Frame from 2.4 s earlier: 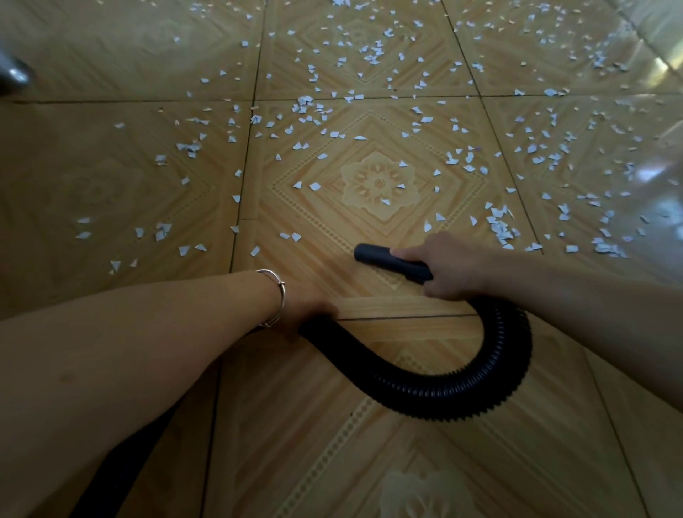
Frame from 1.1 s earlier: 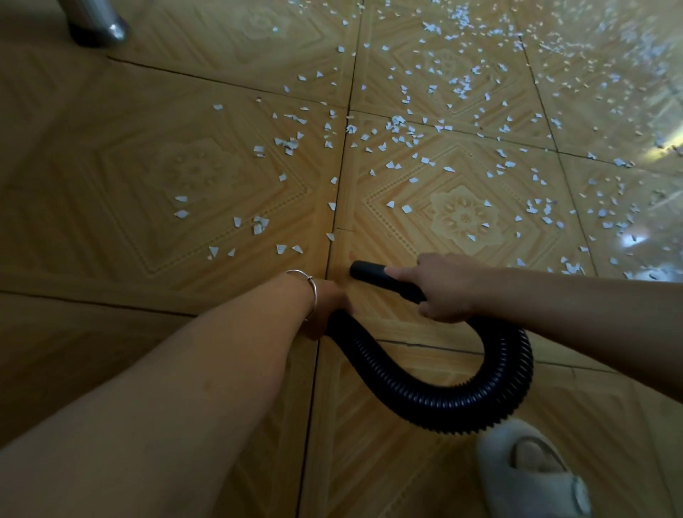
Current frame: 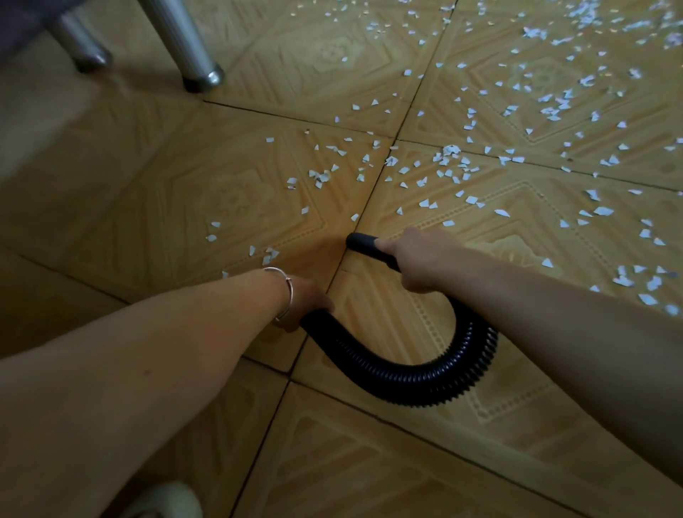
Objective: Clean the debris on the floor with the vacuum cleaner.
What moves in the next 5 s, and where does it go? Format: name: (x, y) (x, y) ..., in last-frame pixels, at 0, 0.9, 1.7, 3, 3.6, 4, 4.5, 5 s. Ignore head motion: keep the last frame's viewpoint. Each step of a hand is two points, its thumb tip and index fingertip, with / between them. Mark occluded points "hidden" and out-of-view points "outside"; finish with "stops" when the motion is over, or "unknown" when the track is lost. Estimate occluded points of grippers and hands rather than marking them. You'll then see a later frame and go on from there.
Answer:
black ribbed vacuum hose with nozzle: (403, 385) (293, 391) (227, 368) (414, 339) (478, 333) (498, 330) (476, 282) (554, 380)
left hand: (302, 319)/(320, 316) (213, 326)/(235, 323) (164, 292)/(189, 289) (329, 247)/(356, 251) (393, 241)/(419, 244) (413, 230)/(441, 232) (401, 222)/(431, 219) (472, 262)/(504, 272)
right hand: (404, 257)/(369, 232) (286, 266)/(265, 240) (216, 257)/(208, 237) (456, 222)/(451, 218) (514, 223)/(497, 201) (537, 227)/(518, 204) (479, 180)/(445, 161) (616, 272)/(575, 233)

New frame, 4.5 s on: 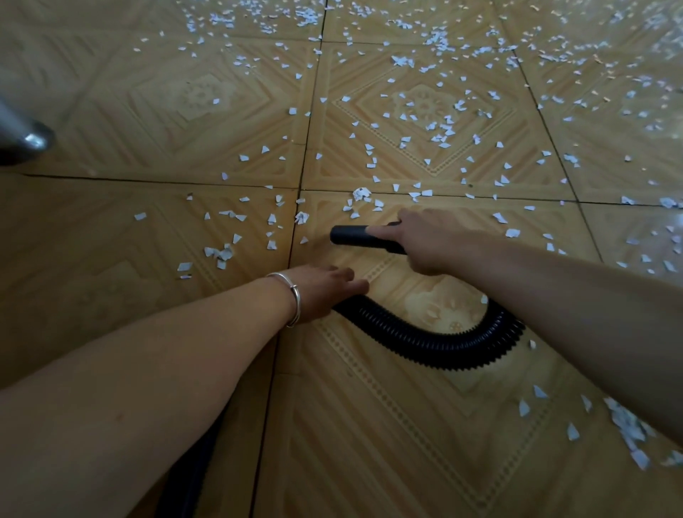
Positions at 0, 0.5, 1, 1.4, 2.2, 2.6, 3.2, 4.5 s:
black ribbed vacuum hose with nozzle: (432, 349) (540, 447) outside outside outside outside outside outside
left hand: (334, 297)/(365, 284) (422, 330)/(455, 329) (463, 395)/(494, 402) (464, 394)/(490, 395) (560, 406)/(578, 411) (571, 449)/(598, 454) (560, 423)/(585, 432) (629, 400)/(653, 385)
right hand: (404, 236)/(363, 218) (557, 312)/(507, 274) (591, 419)/(526, 364) (636, 438)/(570, 375) outside outside outside/(669, 460) outside

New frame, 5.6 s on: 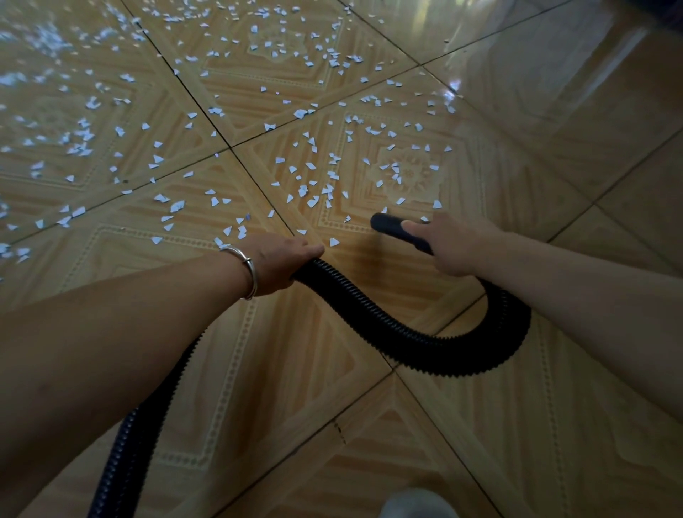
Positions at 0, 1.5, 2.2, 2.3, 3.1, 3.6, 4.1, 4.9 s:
black ribbed vacuum hose with nozzle: (406, 346) (285, 361) (336, 328) (354, 310) (385, 281) (415, 313) (409, 271) (441, 337)
left hand: (298, 267)/(315, 251) (190, 281)/(210, 261) (228, 247)/(248, 234) (245, 234)/(263, 222) (286, 215)/(299, 207) (319, 231)/(337, 222) (316, 215)/(328, 208) (346, 237)/(367, 231)
right hand: (432, 239)/(399, 213) (272, 247)/(236, 227) (364, 218)/(352, 199) (368, 202)/(348, 181) (390, 173)/(372, 162) (426, 211)/(407, 196) (432, 170)/(419, 160) (467, 246)/(444, 219)

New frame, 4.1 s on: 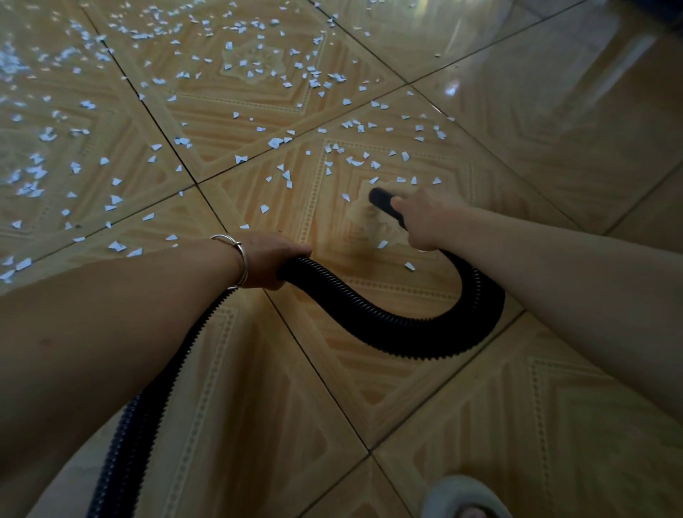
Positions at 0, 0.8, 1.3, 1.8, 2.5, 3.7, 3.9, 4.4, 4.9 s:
black ribbed vacuum hose with nozzle: (390, 333) (423, 419) (434, 352) (441, 304) (425, 266) (392, 248) (399, 260) (349, 255) (303, 331)
left hand: (285, 269)/(300, 259) (318, 295)/(343, 286) (326, 270)/(342, 261) (326, 256)/(342, 241) (320, 253)/(332, 237) (297, 248)/(312, 230) (297, 260)/(312, 240) (252, 268)/(264, 249) (197, 325)/(219, 300)
right hand: (415, 219)/(401, 204) (453, 312)/(428, 276) (472, 254)/(457, 231) (464, 209)/(451, 185) (444, 175)/(415, 152) (388, 168)/(352, 146) (394, 174)/(360, 153) (334, 172)/(303, 158) (261, 253)/(211, 257)

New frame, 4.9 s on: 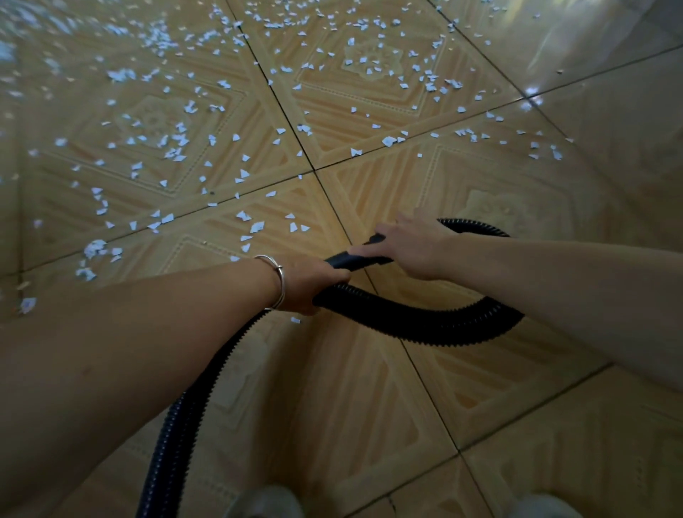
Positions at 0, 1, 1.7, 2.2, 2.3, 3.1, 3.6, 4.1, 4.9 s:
black ribbed vacuum hose with nozzle: (416, 325) (384, 311) (427, 282) (433, 265) (431, 257) (371, 332) (341, 342) (336, 328) (300, 315)
left hand: (320, 300)/(338, 281) (275, 274)/(288, 261) (320, 221)/(313, 220) (342, 214)/(313, 238) (338, 205)/(273, 211) (233, 270)/(166, 268) (210, 273)/(151, 261) (204, 270)/(143, 254) (172, 264)/(110, 259)
right hand: (388, 245)/(340, 241) (396, 212)/(363, 188) (430, 198)/(400, 167) (441, 158)/(419, 145) (429, 158)/(407, 145) (334, 241)/(289, 218) (302, 237)/(257, 214) (314, 218)/(284, 191) (270, 212)/(235, 188)

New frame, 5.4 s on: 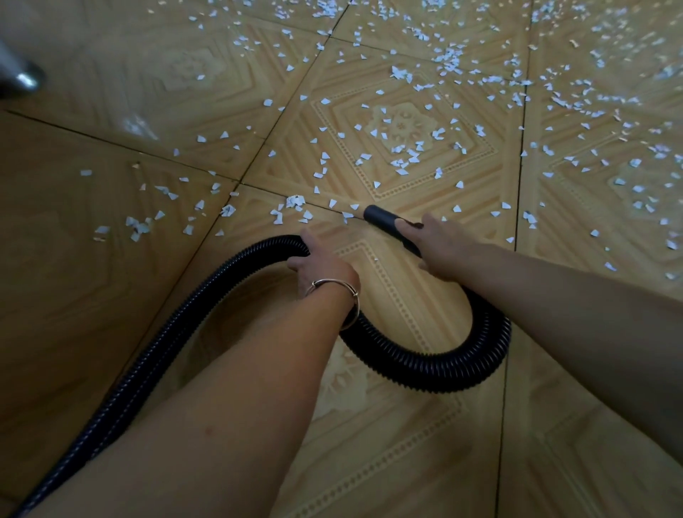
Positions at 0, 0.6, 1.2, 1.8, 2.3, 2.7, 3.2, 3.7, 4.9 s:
black ribbed vacuum hose with nozzle: (408, 368) (422, 402) outside (328, 488) (323, 474) (320, 420) (275, 371) (246, 378) (212, 339)
left hand: (338, 263)/(297, 226) (332, 276)/(290, 238) (272, 325)/(220, 275) (283, 285)/(240, 240) (321, 275)/(288, 231) (283, 261)/(243, 226) (198, 241)/(165, 205) (166, 243)/(124, 204) (121, 233)/(59, 198)
right hand: (419, 252)/(397, 217) (441, 286)/(411, 244) (362, 385)/(328, 324) (384, 348)/(367, 284) (408, 358)/(423, 297) (369, 297)/(368, 242) (315, 249)/(303, 206) (276, 252)/(258, 207) (237, 215)/(221, 183)

